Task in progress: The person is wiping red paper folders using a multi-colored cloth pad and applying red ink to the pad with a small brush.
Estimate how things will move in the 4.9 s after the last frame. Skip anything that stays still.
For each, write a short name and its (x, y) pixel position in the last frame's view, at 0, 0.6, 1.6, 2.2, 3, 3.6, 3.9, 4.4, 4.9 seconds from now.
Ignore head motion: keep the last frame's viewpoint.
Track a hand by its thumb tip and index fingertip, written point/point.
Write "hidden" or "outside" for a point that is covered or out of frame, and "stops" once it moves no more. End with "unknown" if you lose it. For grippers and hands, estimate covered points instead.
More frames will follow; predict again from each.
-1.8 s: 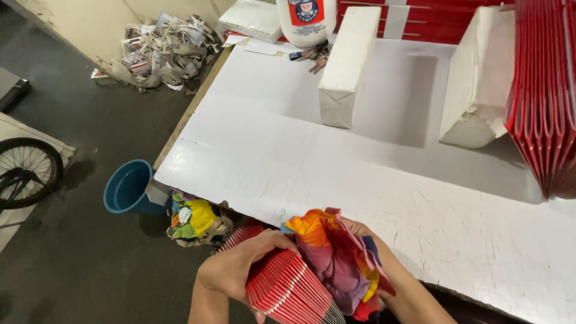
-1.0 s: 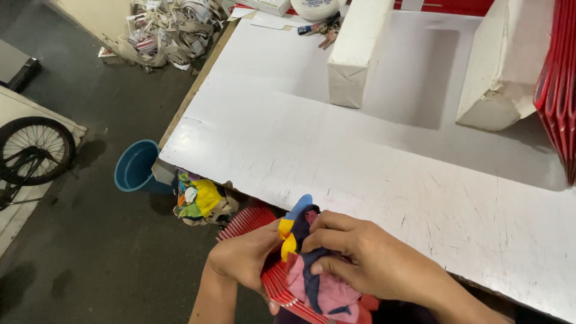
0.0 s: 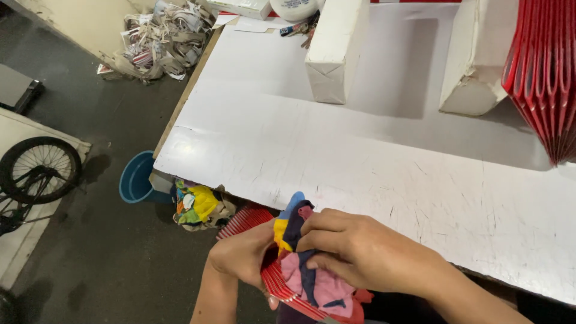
multi-colored cloth pad: (311, 270) (362, 239) (277, 287) (289, 279) (296, 279) (320, 282) (353, 251) (379, 239) (421, 232)
small bundle of red folders: (275, 274) (265, 286) (243, 297) (255, 289) (252, 293) (267, 298) (270, 297) (272, 295) (289, 260)
left hand: (271, 310)/(303, 228) (234, 322)/(280, 245) outside/(282, 278) outside/(286, 287) outside/(293, 276) outside/(297, 276) outside/(294, 273) outside/(292, 266) (350, 312)/(340, 214)
right hand: (314, 267)/(302, 249) (374, 206)/(366, 208) (292, 304)/(279, 282) (314, 312)/(294, 283) (304, 311)/(292, 283) (319, 259)/(311, 255) (362, 222)/(346, 213) (396, 201)/(385, 188) (357, 323)/(380, 209)

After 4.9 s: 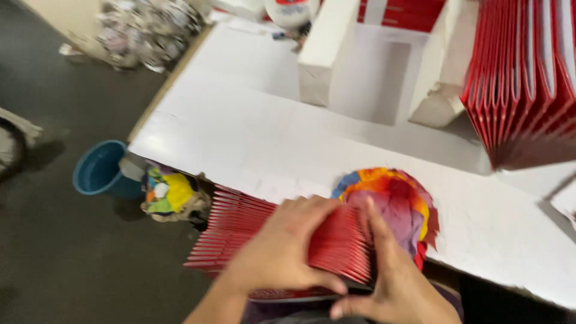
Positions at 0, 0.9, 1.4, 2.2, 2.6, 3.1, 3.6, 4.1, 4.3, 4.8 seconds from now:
multi-colored cloth pad: (392, 212) (392, 212) (392, 212) (392, 212) (392, 212) (392, 212) (392, 212) (392, 212) (392, 212) (408, 244)
small bundle of red folders: (279, 243) (298, 268) (214, 219) (426, 110) (469, 94) (474, 85) (484, 59) (485, 73) stops
large fanned stack of red folders: (527, 72) (527, 72) outside outside outside outside outside stops
left hand: (337, 294)/(333, 202) (265, 276)/(255, 234) (157, 210)/(162, 197) (402, 11)/(378, 38) outside (507, 7)/outside (443, 13)/(463, 22) (353, 153)/(356, 138) (342, 173)/(344, 162) (380, 216)/(375, 196)
right hand: (339, 307)/(371, 200) (354, 282)/(361, 189) (531, 41)/(552, 45) outside outside outside (498, 150)/(531, 105) (557, 313)/(573, 300) (499, 289)/(506, 276) (509, 287)/(512, 278)

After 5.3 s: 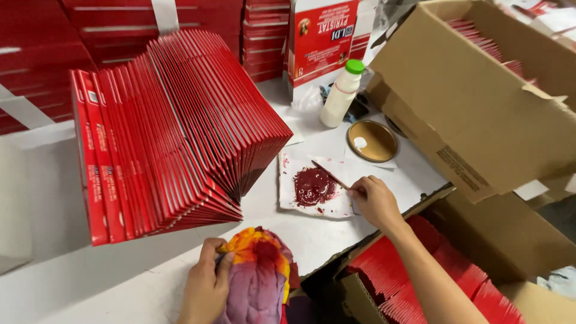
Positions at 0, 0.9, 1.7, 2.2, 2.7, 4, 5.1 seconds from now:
multi-colored cloth pad: (255, 277) (263, 268) (242, 276) (242, 276) (242, 276) (242, 276) (235, 302)
small red brush: (333, 176) (335, 196) (337, 196) (336, 198) (349, 198) (335, 212) (285, 274)
left hand: (229, 256)/(222, 246) (236, 248)/(233, 238) (299, 268)/(297, 246) (325, 253)/(313, 215) (329, 255)/(313, 217) (329, 293)/(319, 252) (264, 308)/(229, 257)
right hand: (350, 193)/(354, 190) (360, 205)/(352, 198) (358, 206)/(360, 206) (354, 211)/(357, 209) (368, 210)/(364, 217) (358, 232)/(349, 233) (303, 286)/(308, 284)

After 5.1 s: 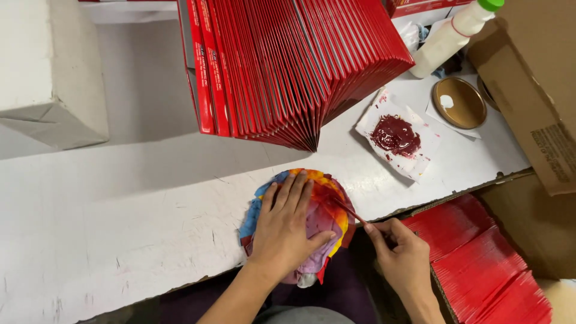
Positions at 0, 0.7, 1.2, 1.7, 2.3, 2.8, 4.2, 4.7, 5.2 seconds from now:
multi-colored cloth pad: (299, 225) (299, 224) (245, 223) stops
small red brush: (351, 212) (347, 213) (331, 215) (322, 220) (305, 235) (308, 235) (300, 236) (318, 222) (309, 235)
left hand: (333, 236)/(307, 181) (330, 244)/(305, 181) (272, 254)/(277, 190) (289, 250)/(267, 179) (292, 263)/(267, 176) stops
right hand: (369, 228)/(373, 228) (364, 228)/(370, 226) (352, 229)/(356, 228) (339, 233)/(348, 233) (327, 238)/(336, 238) (326, 239)/(335, 240) (330, 241)/(343, 240) (335, 236)/(349, 237) (334, 242)/(348, 239)

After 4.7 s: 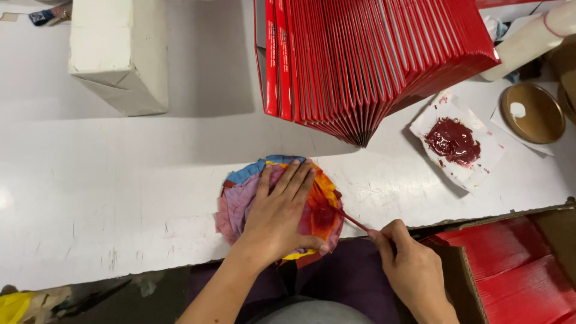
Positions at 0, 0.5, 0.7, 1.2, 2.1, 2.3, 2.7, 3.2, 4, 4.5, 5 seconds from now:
small red brush: (354, 221) (343, 232) (370, 215) (342, 219) (350, 230) (331, 222) (343, 226) (335, 229) (352, 246) (353, 246) (352, 240)
right hand: (371, 238)/(385, 241) (370, 243)/(385, 243) (389, 233)/(402, 237) (362, 232)/(382, 238) (368, 246)/(388, 252) (356, 240)/(372, 245) (359, 244)/(376, 251) (361, 240)/(372, 247) (369, 261)/(378, 267) (366, 260)/(376, 265) (364, 261)/(372, 270)

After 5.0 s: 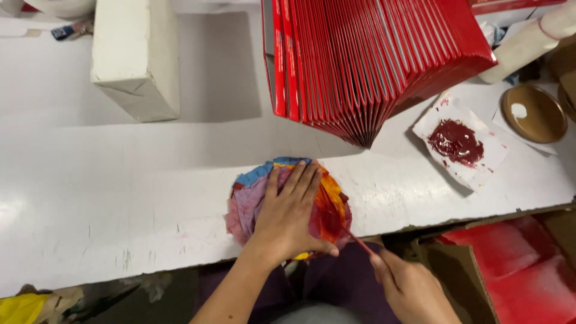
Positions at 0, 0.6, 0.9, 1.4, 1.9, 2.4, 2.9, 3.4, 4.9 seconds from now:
small red brush: (358, 241) (355, 226) (374, 239) (359, 235) (369, 229) (359, 233) (358, 231) (357, 226) (359, 222)
right hand: (371, 262)/(379, 271) (369, 243)/(371, 245) (389, 260)/(395, 254) (377, 250)/(385, 255) (385, 245)/(394, 260) (378, 245)/(384, 248) (376, 243)/(382, 244) (375, 241)/(382, 242) (372, 237)/(386, 241)

